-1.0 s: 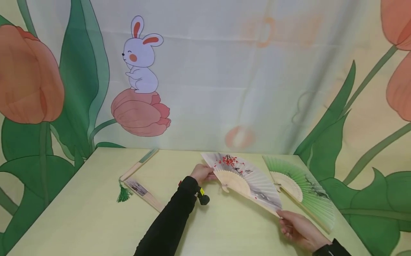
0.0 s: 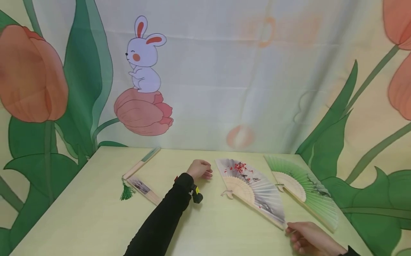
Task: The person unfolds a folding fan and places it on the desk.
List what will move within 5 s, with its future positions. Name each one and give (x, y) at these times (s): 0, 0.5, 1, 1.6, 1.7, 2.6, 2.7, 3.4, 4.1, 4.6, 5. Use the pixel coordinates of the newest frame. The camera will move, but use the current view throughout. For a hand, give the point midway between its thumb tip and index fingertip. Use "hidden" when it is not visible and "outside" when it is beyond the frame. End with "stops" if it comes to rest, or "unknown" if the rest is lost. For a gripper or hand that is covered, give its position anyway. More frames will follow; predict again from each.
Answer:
folding fan with birds and flowers: (145, 191) (145, 191) (145, 191) (140, 207) (140, 207) (128, 211) (127, 212) (144, 196) (177, 172) (202, 169) (197, 167)
left hand: (210, 165) (193, 168) (168, 183) (152, 191) (150, 191) (151, 190) (151, 190) (165, 181) (178, 157) (197, 165) (196, 167)
right hand: (282, 225) (258, 215) (222, 223) (180, 203) (173, 200) (158, 200) (157, 201) (164, 189) (188, 176) (197, 172) (198, 170)

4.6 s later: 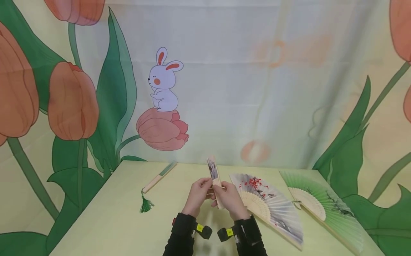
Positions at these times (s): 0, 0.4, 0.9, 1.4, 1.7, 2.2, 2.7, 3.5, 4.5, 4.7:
folding fan with birds and flowers: (216, 182) (212, 183) (212, 182) (213, 174) (215, 173) (215, 173) (217, 172) (220, 170) stops
right hand: (212, 185) (212, 183) (213, 183) (218, 183) (221, 182) (222, 181) (224, 179) (230, 178) (235, 177) (235, 178)

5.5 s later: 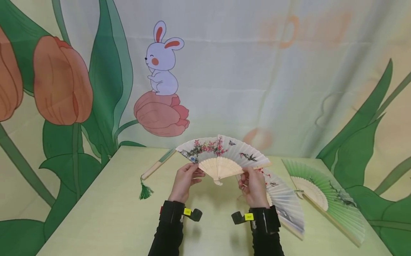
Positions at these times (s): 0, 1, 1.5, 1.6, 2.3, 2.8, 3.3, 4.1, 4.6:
folding fan with birds and flowers: (221, 156) (213, 151) (214, 151) (216, 152) (209, 165) (207, 184) (205, 191) (209, 201) (209, 201)
left hand: (199, 164) (188, 161) (187, 161) (188, 161) (185, 161) (184, 167) (182, 168) (166, 162) (155, 163)
right hand: (241, 168) (244, 167) (248, 165) (249, 165) (247, 185) (229, 217) (224, 223) (235, 236) (232, 228)

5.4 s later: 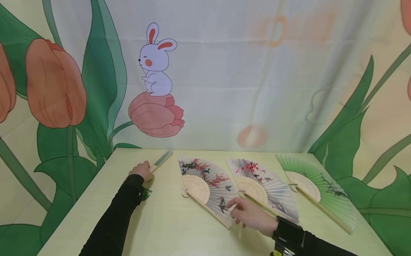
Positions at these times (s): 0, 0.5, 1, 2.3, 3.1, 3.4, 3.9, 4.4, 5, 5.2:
pale green folding fan with tassel: (156, 165) (155, 169) (156, 169) (197, 171) (213, 169) (216, 167) stops
left hand: (151, 173) (149, 177) (153, 174) (203, 174) (213, 169) (215, 169) (215, 169) (211, 171) stops
right hand: (228, 209) (229, 205) (219, 190) (197, 172) (211, 169) (214, 170) (215, 170) (221, 169) (225, 169) (227, 169)

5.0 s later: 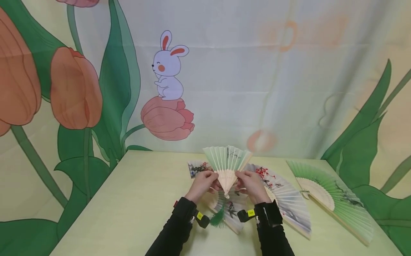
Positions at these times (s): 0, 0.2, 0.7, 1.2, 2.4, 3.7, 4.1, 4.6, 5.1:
pale green folding fan with tassel: (227, 168) (227, 168) (227, 167) (228, 167) (221, 163) (182, 172) (164, 177) (151, 180) hidden
left hand: (218, 175) (219, 175) (218, 175) (217, 174) (201, 170) (160, 171) (143, 176) (133, 179) unknown
right hand: (235, 173) (236, 173) (236, 174) (238, 173) (250, 177) (202, 199) (177, 205) (167, 206) unknown

